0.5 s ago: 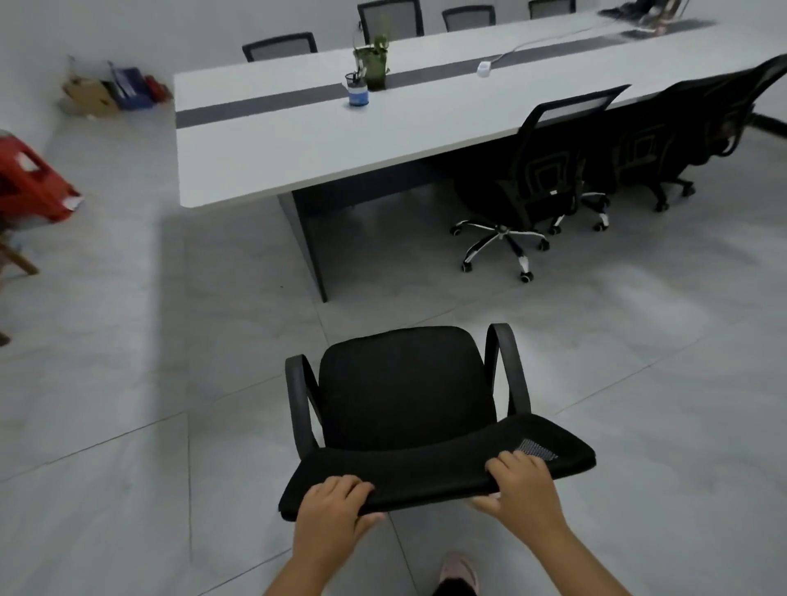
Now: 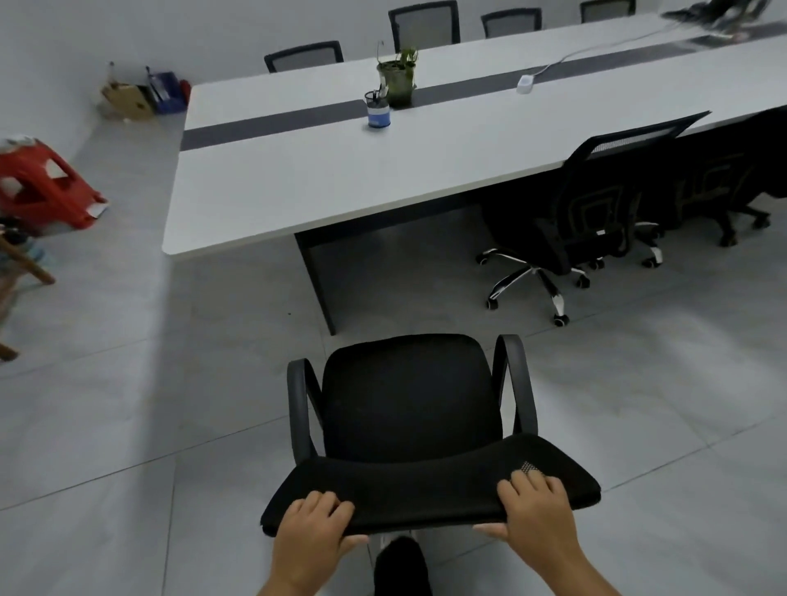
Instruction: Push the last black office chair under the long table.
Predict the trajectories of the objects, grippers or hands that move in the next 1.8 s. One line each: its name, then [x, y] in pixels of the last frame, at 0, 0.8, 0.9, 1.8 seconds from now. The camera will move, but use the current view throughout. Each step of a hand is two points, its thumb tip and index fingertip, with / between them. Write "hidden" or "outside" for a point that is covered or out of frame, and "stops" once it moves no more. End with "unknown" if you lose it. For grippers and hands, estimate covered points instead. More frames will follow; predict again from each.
black office chair: [418, 436] [437, 256] [440, 243] [422, 202]
left hand: [367, 517]/[349, 526] [406, 279]/[392, 302] [413, 264]/[398, 289] [399, 209]/[385, 236]
right hand: [468, 501]/[506, 510] [470, 278]/[496, 292] [474, 262]/[499, 276] [443, 200]/[463, 209]

